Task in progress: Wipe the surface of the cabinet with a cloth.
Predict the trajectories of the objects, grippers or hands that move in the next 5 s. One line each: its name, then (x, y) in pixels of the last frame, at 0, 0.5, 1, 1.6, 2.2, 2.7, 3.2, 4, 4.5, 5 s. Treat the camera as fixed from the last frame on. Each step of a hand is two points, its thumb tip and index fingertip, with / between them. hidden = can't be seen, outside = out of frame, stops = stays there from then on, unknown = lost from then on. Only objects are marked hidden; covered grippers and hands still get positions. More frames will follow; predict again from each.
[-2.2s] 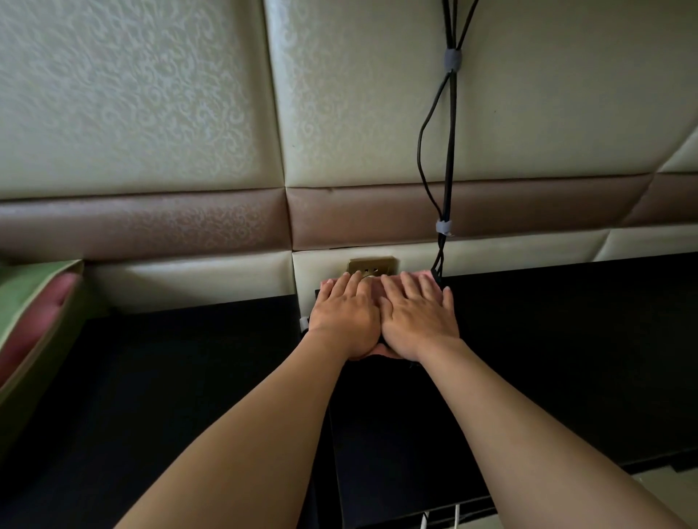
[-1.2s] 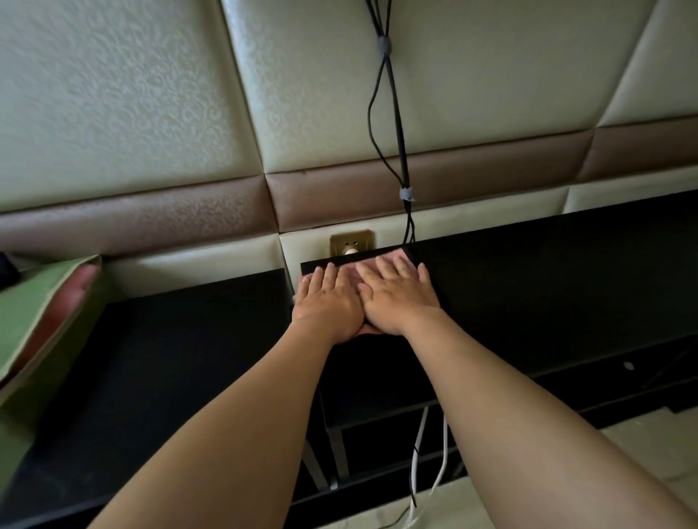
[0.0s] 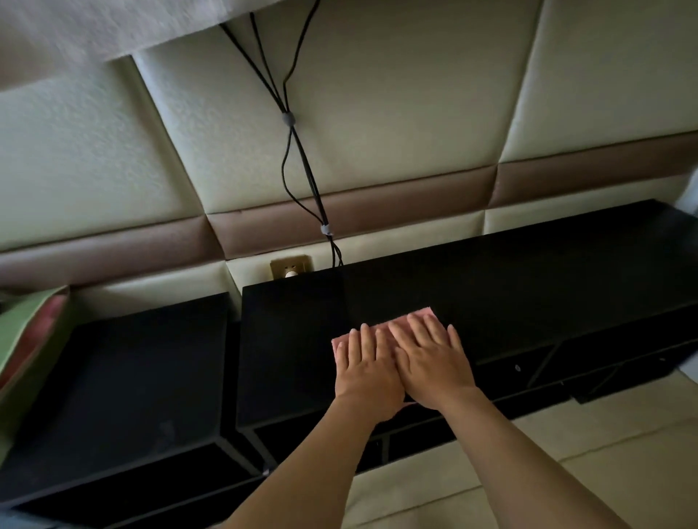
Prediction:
pink cloth with black trim: (390, 358) (392, 356) (394, 358) (401, 349) (377, 297) (370, 282) (369, 281) (425, 344) (506, 335) (501, 325)
left hand: (410, 389)/(378, 325) (392, 371)/(376, 324) (394, 371)/(377, 325) (403, 348)/(382, 312) (376, 286)/(363, 268) (368, 270)/(358, 254) (368, 273)/(356, 255) (469, 373)/(405, 310) (513, 344)/(486, 303) (521, 326)/(483, 287)
right hand: (392, 350)/(391, 317) (392, 359)/(392, 318) (394, 357)/(394, 321) (395, 332)/(394, 305) (377, 281)/(376, 263) (371, 266)/(370, 251) (371, 265)/(370, 250) (425, 324)/(418, 299) (506, 327)/(499, 298) (498, 307)/(490, 283)

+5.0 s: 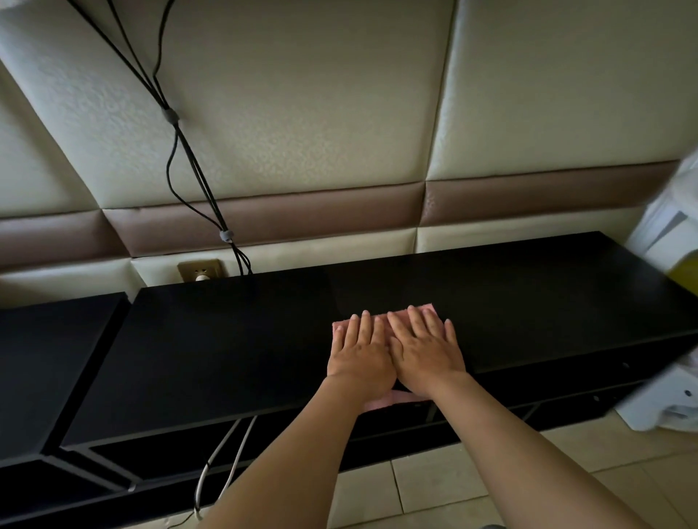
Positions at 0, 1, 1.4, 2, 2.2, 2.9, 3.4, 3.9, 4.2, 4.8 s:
pink cloth with black trim: (388, 356) (369, 279) (370, 278) (391, 306) (406, 327) (421, 365) (418, 372) (419, 379) (405, 404) (363, 445)
left hand: (405, 359)/(378, 312) (368, 266)/(359, 250) (368, 264)/(359, 248) (398, 305)/(379, 277) (420, 331)/(395, 294) (429, 384)/(412, 334) (411, 365)/(402, 333) (404, 363)/(391, 347) (390, 412)/(384, 389) (335, 447)/(337, 419)
right hand: (388, 336)/(390, 309) (371, 262)/(371, 248) (372, 259)/(372, 246) (394, 291)/(392, 272) (412, 310)/(408, 288) (428, 354)/(429, 325) (443, 355)/(435, 322) (437, 352)/(441, 341) (431, 381)/(435, 363) (398, 433)/(390, 414)

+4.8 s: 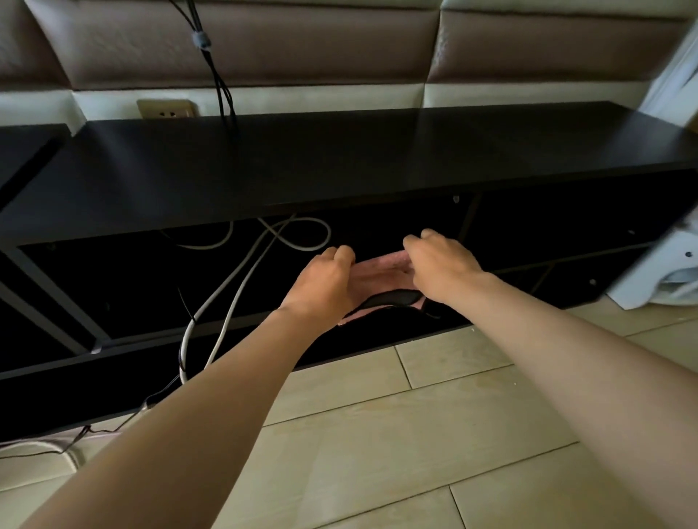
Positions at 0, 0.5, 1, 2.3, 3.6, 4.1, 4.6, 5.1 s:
pink cloth with black trim: (382, 284) (377, 279) (372, 272) (353, 224) (311, 290) (289, 268) (286, 229) (284, 221)
left hand: (351, 283)/(351, 257) (349, 272)/(352, 245) (385, 285)/(365, 250) (350, 218)/(345, 206) (315, 312)/(302, 277) (282, 269)/(275, 245) (290, 233)/(280, 209) (290, 223)/(284, 202)
right hand: (422, 267)/(411, 252) (399, 261)/(393, 235) (376, 258)/(384, 238) (351, 204)/(359, 211) (312, 287)/(320, 259) (290, 265)/(293, 243) (285, 225)/(287, 209) (284, 216)/(289, 202)

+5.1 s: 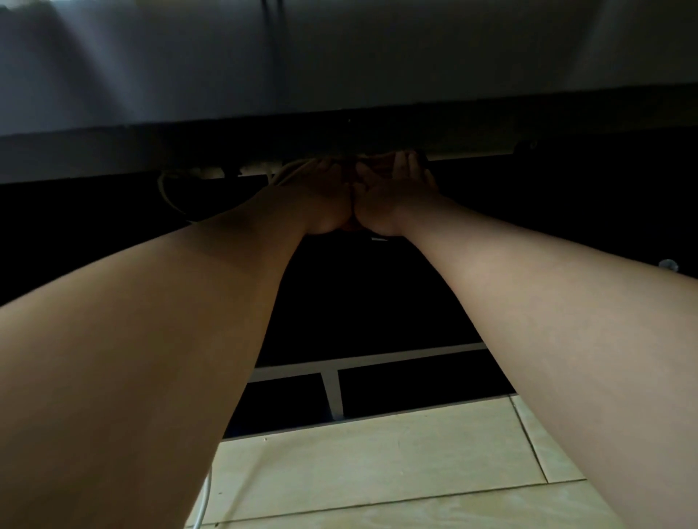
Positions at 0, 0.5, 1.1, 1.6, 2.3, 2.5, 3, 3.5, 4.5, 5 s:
pink cloth with black trim: (351, 191) (359, 205) (378, 287) (369, 320) (314, 324) (310, 322) (297, 321) (282, 324) (250, 329) (237, 334)
bunch of white cables: (284, 177) (284, 177) (284, 177) (284, 177) (284, 177) (194, 341) (220, 343) (234, 335) (291, 302) (270, 310)
left hand: (361, 194)/(352, 162) (372, 211)/(360, 179) (408, 325)/(360, 241) (383, 353)/(346, 278) (158, 341)/(96, 303) (205, 346)/(148, 338) (215, 340)/(216, 329) (187, 341)/(229, 347) (209, 325)/(224, 308) (202, 370)/(222, 319)
right hand: (353, 182)/(360, 162) (359, 194)/(366, 174) (384, 278)/(381, 236) (371, 335)/(374, 270) (317, 311)/(314, 261) (312, 308)/(311, 258) (303, 315)/(305, 261) (272, 317)/(285, 267) (253, 301)/(282, 328) (235, 305)/(257, 337)

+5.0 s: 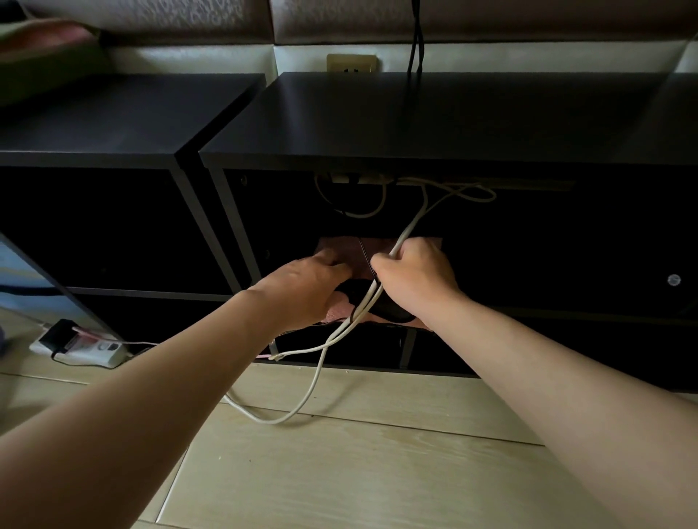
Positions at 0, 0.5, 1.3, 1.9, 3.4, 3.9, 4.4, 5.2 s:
pink cloth with black trim: (365, 278) (348, 278) (341, 276) (345, 256) hidden (365, 206) (363, 203) (365, 231)
bunch of white cables: (387, 267) (410, 267) (391, 287) (382, 279) stops
left hand: (345, 294)/(355, 269) (336, 306)/(302, 290) (347, 274)/(343, 248) (352, 245)/(348, 221) unknown
right hand: (377, 255)/(389, 274) (404, 253)/(412, 271) (351, 287)/(364, 252) (353, 248)/(371, 251) unknown

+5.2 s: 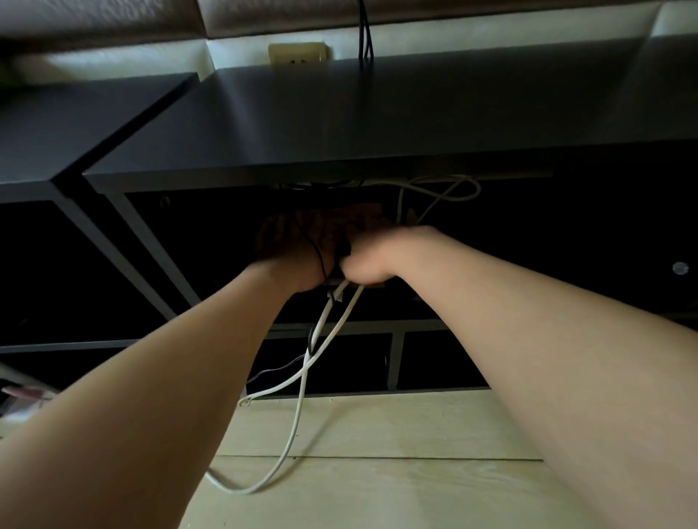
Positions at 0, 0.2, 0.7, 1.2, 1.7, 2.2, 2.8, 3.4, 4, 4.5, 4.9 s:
pink cloth with black trim: (333, 242) (334, 257) (330, 272) (327, 277) (322, 275) (268, 259) (383, 283) (518, 406) (490, 372) (501, 330) (458, 356)
bunch of white cables: (349, 292) (349, 292) (374, 284) (342, 297) stops
left hand: (345, 251)/(327, 231) (342, 243)/(329, 229) (317, 277)/(308, 257) (297, 322)/(313, 267) (260, 298)/(286, 276) (216, 224)/(227, 234) (362, 222)/(383, 226) (464, 357)/(456, 375) (447, 385)/(455, 352) (454, 333)/(479, 297) (431, 397)/(435, 381)
right hand: (337, 257)/(341, 224) (345, 274)/(344, 237) (372, 265)/(370, 265) (400, 280)/(394, 289) (428, 298)/(416, 306) (434, 297)/(423, 302) (364, 330)/(358, 260) (575, 405)/(562, 402) (536, 370)/(529, 368) (527, 317)/(527, 321) (506, 403)/(496, 366)

